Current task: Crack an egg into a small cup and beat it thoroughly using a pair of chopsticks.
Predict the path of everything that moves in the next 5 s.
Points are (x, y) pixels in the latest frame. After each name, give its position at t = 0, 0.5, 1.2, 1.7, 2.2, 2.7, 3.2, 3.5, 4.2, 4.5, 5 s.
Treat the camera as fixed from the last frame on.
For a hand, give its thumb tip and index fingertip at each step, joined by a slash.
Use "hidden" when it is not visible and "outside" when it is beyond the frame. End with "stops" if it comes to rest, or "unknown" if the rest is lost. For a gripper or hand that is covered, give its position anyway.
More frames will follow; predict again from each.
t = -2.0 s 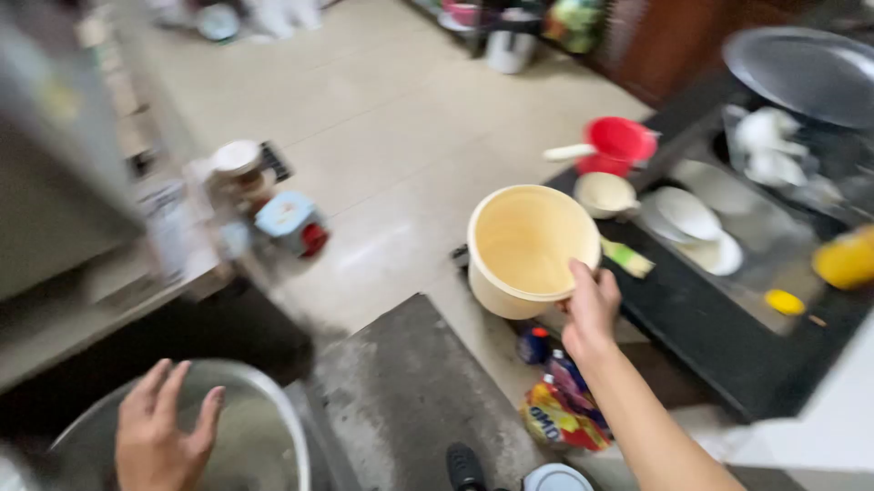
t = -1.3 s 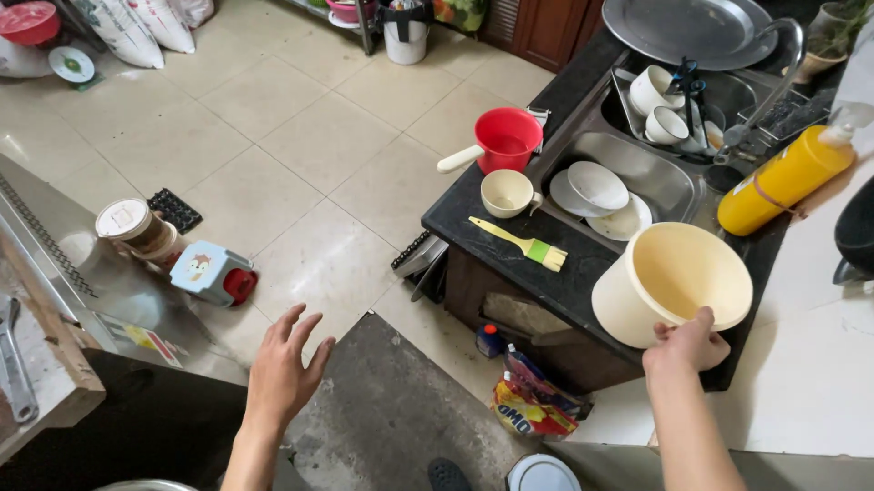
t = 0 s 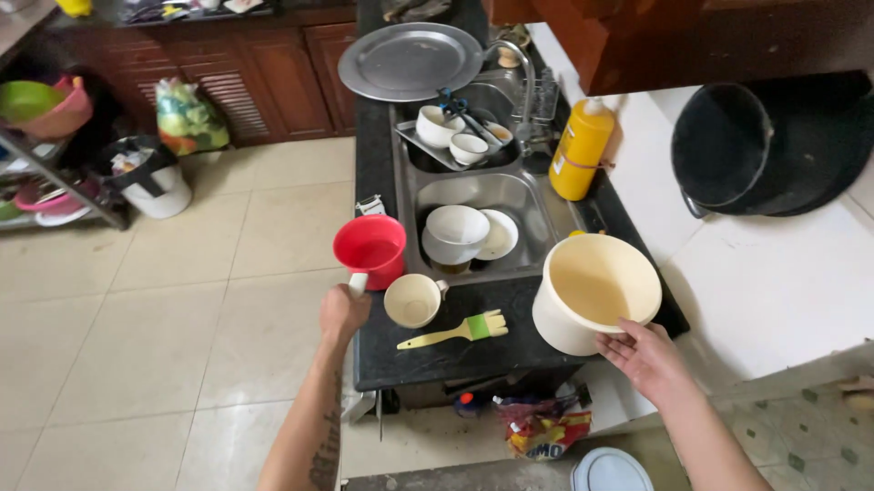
cream plastic bucket: (595, 292) (595, 284) (631, 299) (615, 274) stops
red scoop with white handle: (370, 251) (447, 188) (644, 264) (639, 273) (614, 250) stops
left hand: (367, 298)/(353, 297) (421, 258)/(406, 247) (614, 310)/(586, 294) (626, 302)/(582, 289) (391, 331)/(368, 297) outside outside outside outside outside outside
right hand: (619, 317)/(624, 321) (619, 304)/(626, 308) (667, 292)/(662, 297) (654, 311)/(655, 329) (360, 323)/(337, 347) outside outside outside outside outside outside

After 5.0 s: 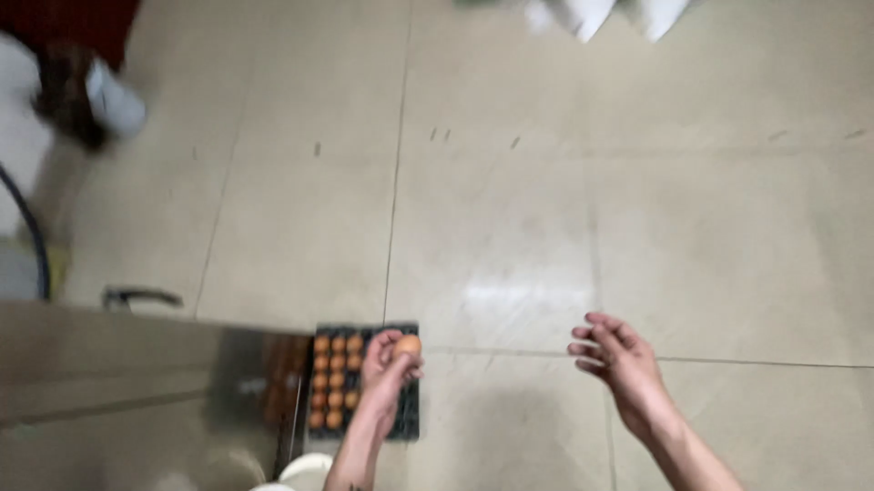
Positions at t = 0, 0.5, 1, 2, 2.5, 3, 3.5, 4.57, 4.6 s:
brown egg: (407, 349) outside hidden hidden hidden hidden hidden hidden hidden

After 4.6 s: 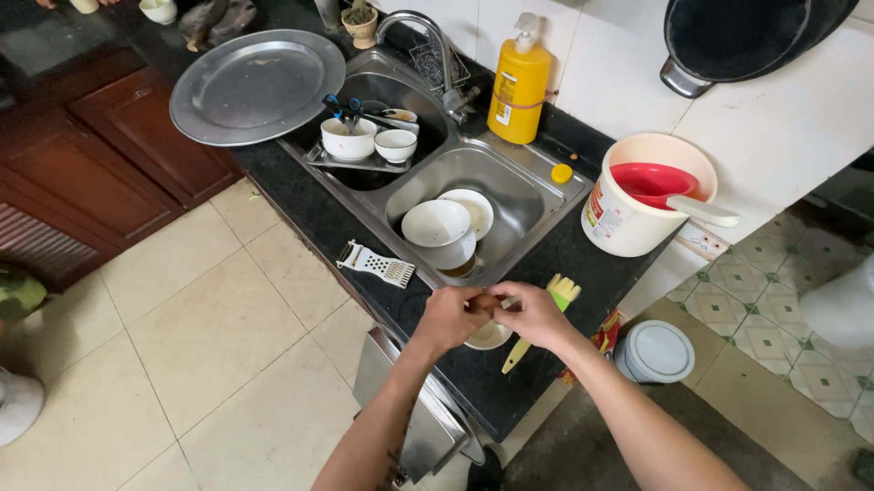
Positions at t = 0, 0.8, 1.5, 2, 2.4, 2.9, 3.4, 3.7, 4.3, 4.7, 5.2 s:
brown egg: (483, 301) (488, 305) (493, 298) (499, 283) (492, 277) (496, 304) (480, 295) (296, 349) hidden hidden hidden
left hand: (487, 316)/(487, 298) (484, 318)/(491, 296) (470, 313)/(489, 298) (468, 300)/(494, 279) (464, 290)/(490, 265) (462, 325)/(464, 292) (473, 314)/(476, 277) (297, 364)/(287, 330) outside outside (241, 412)/(272, 357)
right hand: (497, 315)/(490, 293) (486, 318)/(489, 300) (511, 317)/(506, 300) (518, 305)/(509, 289) (508, 295)/(502, 284) (511, 316)/(508, 289) (495, 306)/(488, 280) (354, 341)/(343, 317) (100, 406)/(115, 399) (22, 355)/(41, 345) (291, 270)/(303, 239)

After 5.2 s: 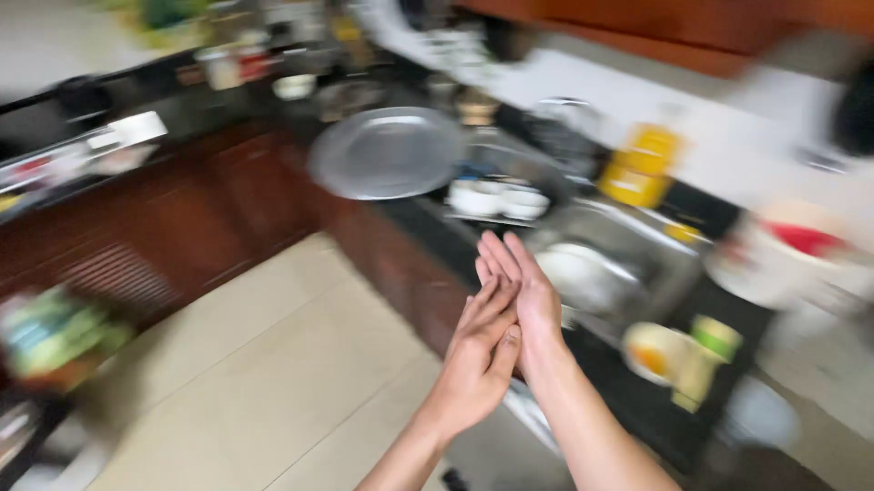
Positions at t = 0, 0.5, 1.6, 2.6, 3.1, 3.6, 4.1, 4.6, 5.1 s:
left hand: (513, 337)/(529, 300) outside outside unknown
right hand: (518, 248)/(505, 233) outside unknown

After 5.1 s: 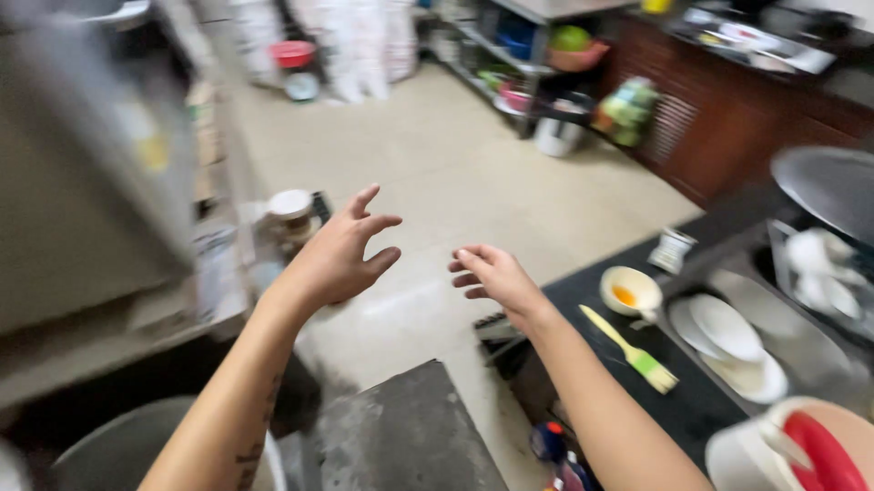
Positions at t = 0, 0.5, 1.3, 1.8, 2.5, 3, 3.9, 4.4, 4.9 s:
small cream cup: (630, 292) (630, 292) (670, 270) (671, 139) (757, 94) outside outside outside outside
left hand: (390, 258)/(397, 224) (511, 220)/(519, 208) (543, 166)/(546, 163) (527, 81)/(529, 81) (668, 28)/(674, 30) (802, 19)/(808, 26) outside outside outside
right hand: (462, 252)/(456, 252) (674, 306)/(676, 309) (690, 286)/(686, 295) (681, 149)/(675, 158) (765, 96)/(756, 103) outside outside outside outside

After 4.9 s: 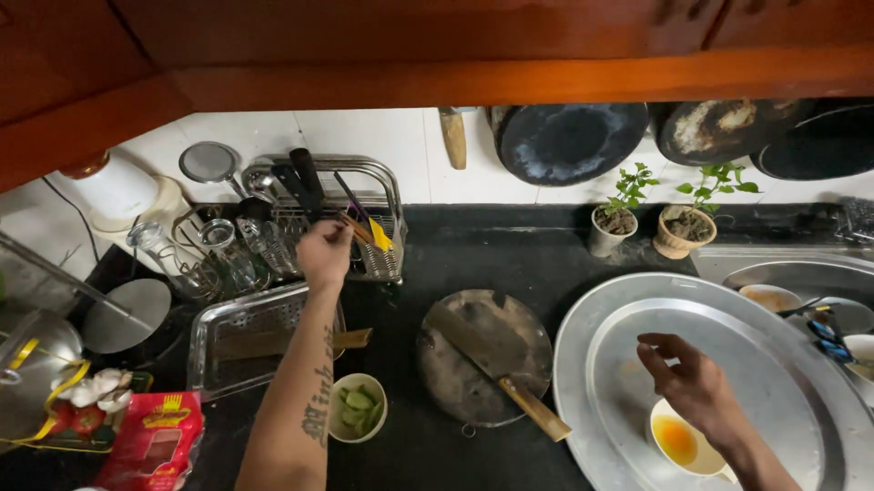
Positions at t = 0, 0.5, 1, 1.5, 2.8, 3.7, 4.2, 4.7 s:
pair of wooden chopsticks: hidden hidden (364, 228) (354, 228) (720, 410) outside outside (871, 468)
left hand: (348, 230)/(340, 230) (348, 223)/(342, 218) (360, 238)/(352, 227) (337, 218)/(331, 212) (706, 274)/(720, 317) outside outside (871, 454)/outside
right hand: (646, 357)/(640, 346) (637, 358)/(631, 350) (629, 356)/(619, 347) (632, 357)/(622, 348) (749, 409)/(730, 382) outside outside outside

